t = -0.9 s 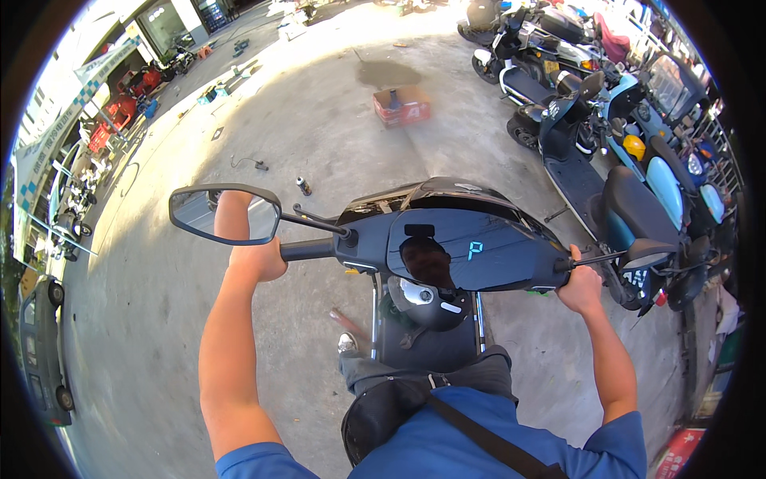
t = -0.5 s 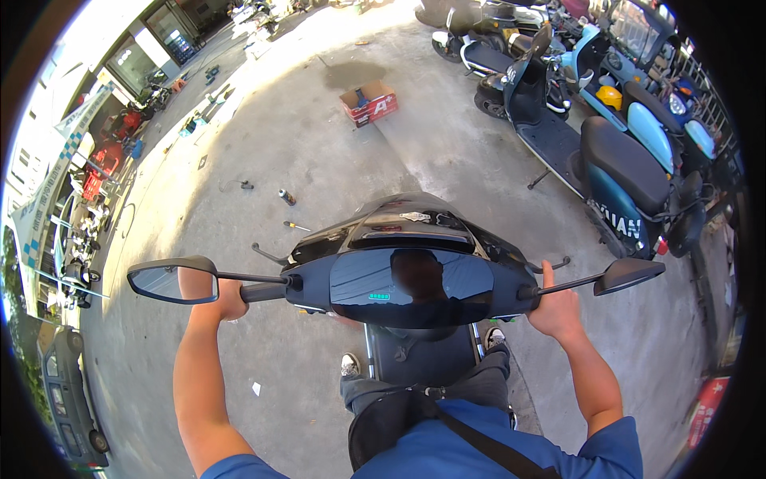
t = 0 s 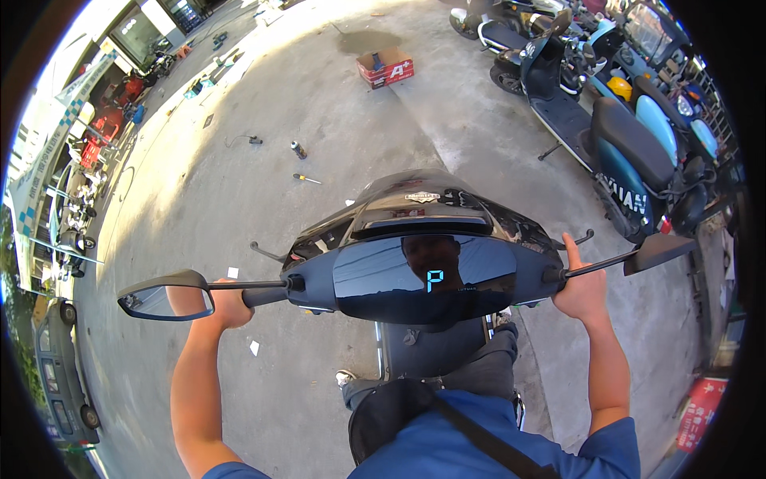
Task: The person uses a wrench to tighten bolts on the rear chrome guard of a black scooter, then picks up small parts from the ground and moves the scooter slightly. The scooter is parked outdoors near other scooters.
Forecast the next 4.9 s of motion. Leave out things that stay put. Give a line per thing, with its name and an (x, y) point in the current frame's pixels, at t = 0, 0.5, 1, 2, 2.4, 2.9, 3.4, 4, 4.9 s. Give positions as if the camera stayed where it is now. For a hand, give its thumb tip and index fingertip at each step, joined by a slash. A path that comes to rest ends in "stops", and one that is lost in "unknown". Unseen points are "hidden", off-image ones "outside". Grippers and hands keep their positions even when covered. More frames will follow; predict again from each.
black electric scooter: (429, 287) (402, 342) (388, 360) (281, 242) (204, 204) (138, 200) (108, 207) (91, 209) (81, 199)
left hand: (241, 307)/(240, 304) (304, 410)/(298, 410) (343, 432)/(341, 432) (275, 366)/(274, 367) (217, 313)/(218, 318) (146, 277)/(146, 282) (102, 266)/(103, 269) (79, 249)/(80, 251) (71, 228)/(72, 229)
right hand: (558, 281)/(568, 232) (548, 247)/(536, 196) (530, 215)/(503, 172) (334, 115)/(304, 99) (217, 110)/(201, 109) (140, 144)/(133, 146) (114, 171)/(110, 170) (99, 183)/(98, 181) (86, 181)/(86, 178)

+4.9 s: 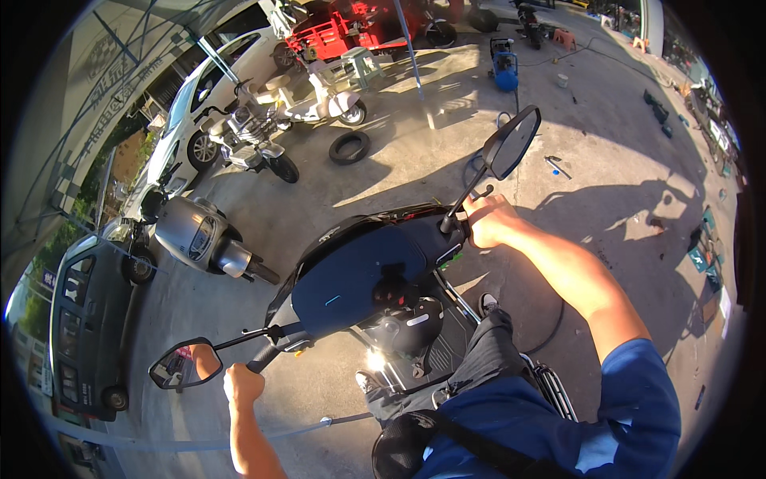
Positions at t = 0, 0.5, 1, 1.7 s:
black electric scooter: (389, 296) (318, 175) (306, 139) (299, 124)
left hand: (250, 376)/(249, 372) (227, 244)/(226, 247) (226, 189)/(225, 191) (227, 166)/(225, 168)
right hand: (480, 231)/(472, 198) (392, 140)/(392, 128) (373, 111)/(373, 101) (381, 102)/(374, 88)

